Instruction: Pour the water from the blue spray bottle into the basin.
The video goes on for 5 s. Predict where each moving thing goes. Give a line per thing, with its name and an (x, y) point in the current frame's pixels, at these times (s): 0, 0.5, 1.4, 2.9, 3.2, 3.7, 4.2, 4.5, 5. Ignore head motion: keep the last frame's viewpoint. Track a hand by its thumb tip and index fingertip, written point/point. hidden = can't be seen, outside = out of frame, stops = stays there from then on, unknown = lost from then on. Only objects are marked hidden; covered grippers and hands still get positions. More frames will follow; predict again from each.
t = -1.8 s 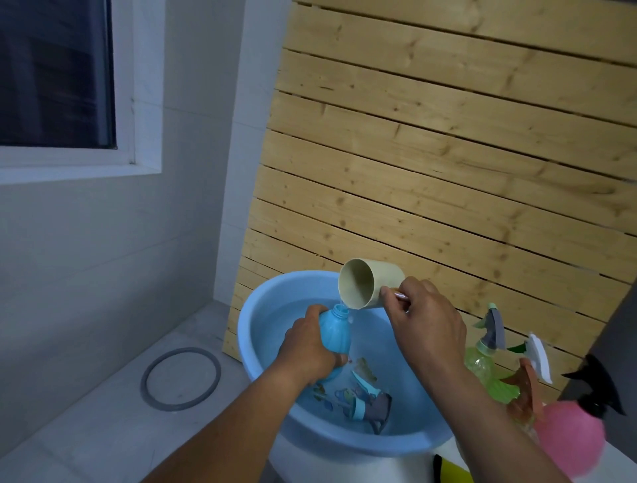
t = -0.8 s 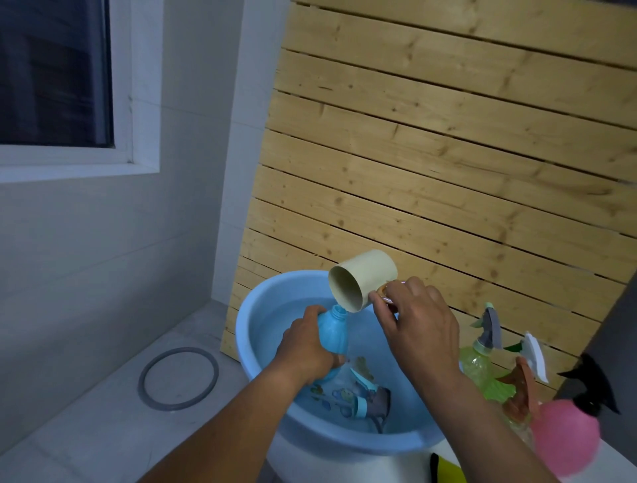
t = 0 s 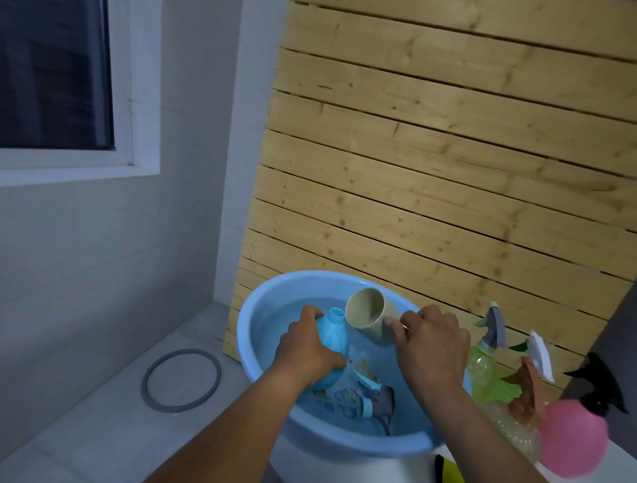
cream mug with metal handle: (371, 314) (371, 339) (366, 341) (371, 309) (370, 309) (370, 304) (376, 295) (379, 290) (377, 295)
left hand: (346, 360)/(323, 314) (346, 361)/(324, 313) (343, 378)/(329, 325) (348, 360)/(334, 312) (347, 358)/(333, 311) (351, 356)/(333, 311) (353, 348)/(333, 300) (352, 343)/(331, 301) (357, 350)/(337, 306)
right hand: (392, 316)/(403, 329) (385, 345)/(393, 351) (385, 341)/(391, 364) (397, 293)/(410, 324) (397, 293)/(417, 322) (397, 287)/(418, 316) (404, 278)/(425, 307) stops

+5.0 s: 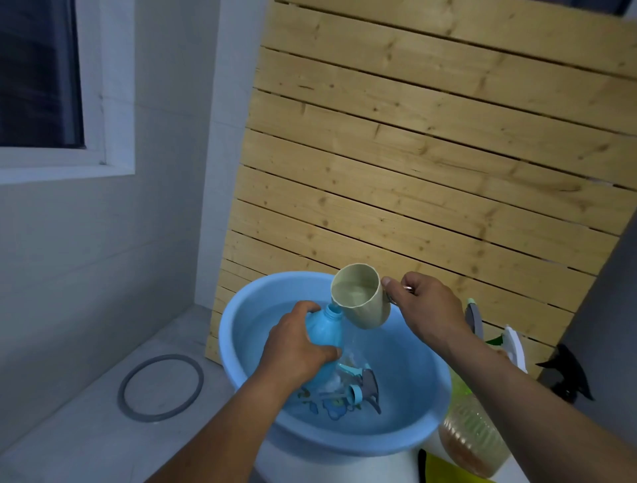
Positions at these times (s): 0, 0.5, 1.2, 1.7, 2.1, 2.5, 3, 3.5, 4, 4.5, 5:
blue spray bottle: (323, 339) (312, 326) (313, 329) (317, 333) (316, 335) (318, 338) (320, 339) stops
gray and blue spray head: (366, 386) (366, 386) (366, 386) (377, 393) (375, 388) (389, 270) (386, 203) (349, 260) (347, 271) (354, 279) (368, 288)
cream mug with metal handle: (360, 296) (351, 311) (334, 327) (341, 331) stops
left hand: (341, 351)/(321, 307) (330, 331)/(304, 295) (329, 336)/(307, 298) (334, 343)/(312, 303) (334, 345)/(313, 304) (333, 347)/(312, 306) (339, 351)/(317, 308) (344, 344)/(324, 303) stops
right hand: (386, 274)/(404, 303) (369, 290)/(384, 311) (338, 311)/(352, 330) (360, 379)/(373, 392) (360, 376)/(374, 382) (362, 271)/(380, 273) (357, 207)/(376, 206) (324, 267)/(338, 264) (322, 282)/(329, 285) (329, 302)/(328, 294) (329, 305)/(324, 294)

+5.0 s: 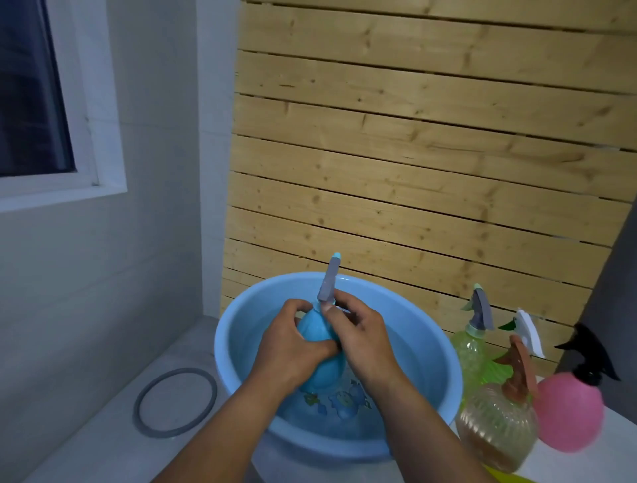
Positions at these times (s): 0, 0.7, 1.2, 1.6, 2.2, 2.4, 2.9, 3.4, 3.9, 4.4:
blue spray bottle: (320, 341) (320, 341) (309, 332) (322, 335) (314, 344) (319, 335) (318, 323) (318, 328) stops
gray and blue spray head: (329, 280) (336, 283) (311, 258) (318, 263) (317, 269) (328, 256) (328, 251) (338, 262) (334, 258) (332, 256)
left hand: (344, 343)/(317, 307) (345, 341)/(317, 308) (329, 316)/(299, 298) (336, 300)/(308, 281) (306, 281)/(316, 293) (334, 303)/(321, 293) (342, 326)/(313, 297) (342, 336)/(313, 299) stops
right hand: (322, 304)/(317, 292) (316, 308)/(319, 297) (311, 350)/(317, 290) (298, 362)/(317, 297) (294, 370)/(307, 308) (300, 354)/(319, 295) (334, 324)/(328, 283) (315, 279)/(323, 279) (335, 282)/(325, 269) (330, 282)/(324, 275)

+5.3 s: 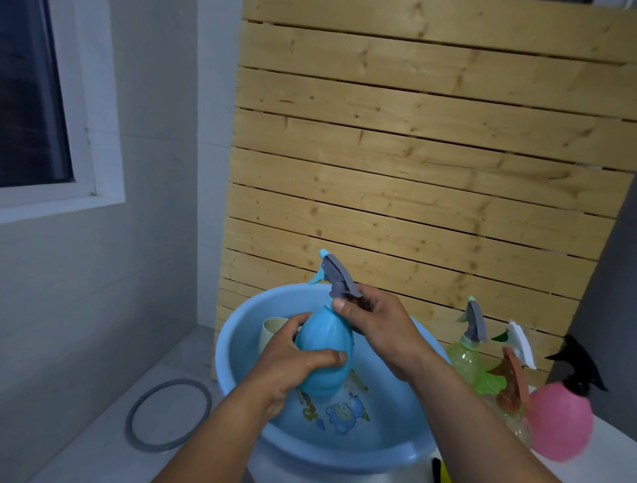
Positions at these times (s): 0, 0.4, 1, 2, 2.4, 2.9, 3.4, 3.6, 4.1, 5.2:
blue spray bottle: (324, 346) (325, 348) (317, 342) (335, 336) (332, 341) (317, 329) (318, 332) (315, 332) (341, 334) (346, 326)
gray and blue spray head: (337, 276) (347, 281) (342, 276) (362, 263) (354, 268) (342, 265) (351, 267) (342, 268) (369, 269) (369, 260)
left hand: (346, 356)/(322, 314) (348, 356)/(322, 313) (343, 356)/(315, 315) (353, 366)/(325, 313) (357, 368)/(329, 320) (345, 355)/(313, 320) (348, 358)/(315, 310) (345, 354)/(314, 303) (373, 367)/(330, 319) (381, 352)/(336, 312)
right hand: (332, 300)/(328, 295) (322, 303)/(337, 297) (312, 298)/(325, 295) (333, 284)/(348, 287) (325, 290)/(339, 291) (312, 284)/(325, 288) (317, 286)/(340, 291) (308, 288)/(330, 292) (335, 287)/(357, 293) (341, 280)/(355, 283)

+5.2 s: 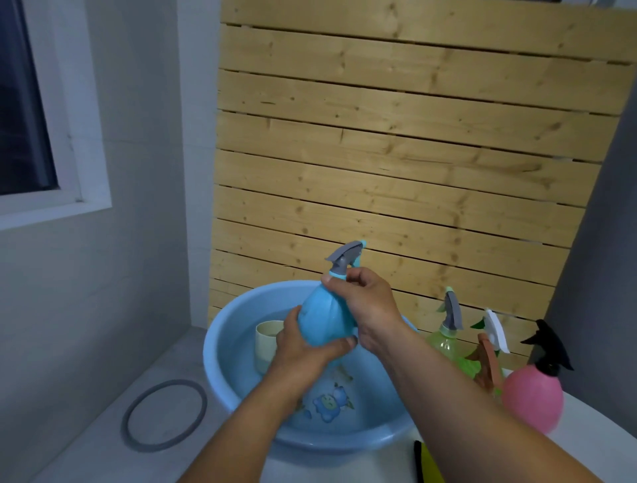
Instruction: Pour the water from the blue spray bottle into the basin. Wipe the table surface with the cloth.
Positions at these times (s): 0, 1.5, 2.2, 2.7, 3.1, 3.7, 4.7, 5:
blue spray bottle: (325, 320) (417, 343) (513, 457) outside (549, 475) (536, 438) (529, 437) (529, 438)
gray and blue spray head: (345, 256) (439, 264) (537, 378) (527, 411) (588, 392) (561, 368) (557, 372) (558, 372)
left hand: (357, 342)/(317, 307) (385, 381)/(376, 323) (406, 381)/(391, 359) (405, 382)/(394, 369) (404, 383)/(395, 375) stops
right hand: (320, 276)/(333, 278) (422, 284)/(424, 291) (523, 409)/(539, 423) (504, 438)/(527, 442) (560, 414)/(580, 430) (544, 385)/(557, 390) (542, 382)/(549, 387) (537, 391)/(547, 390)

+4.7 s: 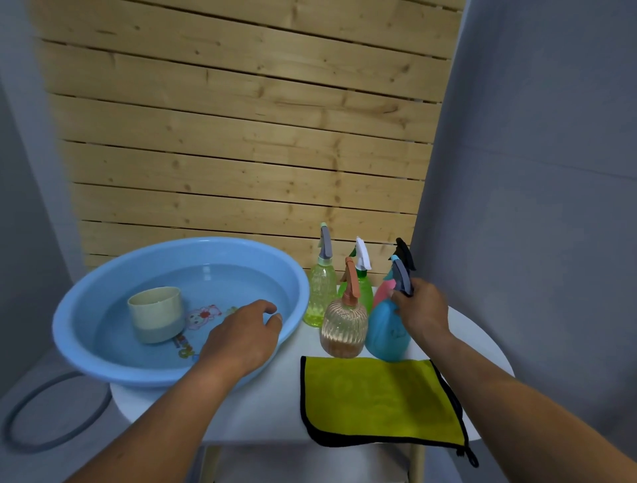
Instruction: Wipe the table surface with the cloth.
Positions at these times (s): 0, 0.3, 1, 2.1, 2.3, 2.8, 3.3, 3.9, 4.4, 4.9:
blue spray bottle: (388, 331) (387, 331) (392, 328) (392, 328) (392, 328) (400, 331) (398, 325) (398, 300) (396, 320) (393, 333)
gray and blue spray head: (401, 276) (401, 276) (402, 277) (402, 277) (402, 277) (405, 273) (410, 257) (416, 238) (406, 250) (397, 261)
yellow cloth with black trim: (381, 401) (381, 401) (378, 400) (408, 396) (414, 390) (409, 381) (414, 378) (431, 358) (461, 357) (433, 394)
left hand: (276, 309)/(274, 303) (276, 310)/(274, 304) (358, 382)/(365, 352) (415, 404)/(410, 372) (412, 402)/(409, 374) (427, 277)/(407, 237) (415, 279)/(422, 260) (429, 253)/(436, 226) (418, 275)/(424, 254) (408, 291)/(412, 275)
right hand: (389, 286)/(396, 289) (386, 293)/(393, 291) (385, 366)/(384, 380) (417, 382)/(424, 376) (417, 360)/(418, 336) (391, 359)/(411, 335) (394, 360)/(407, 336) (386, 364)/(388, 347) (414, 346)/(417, 328) (372, 444)/(388, 414)

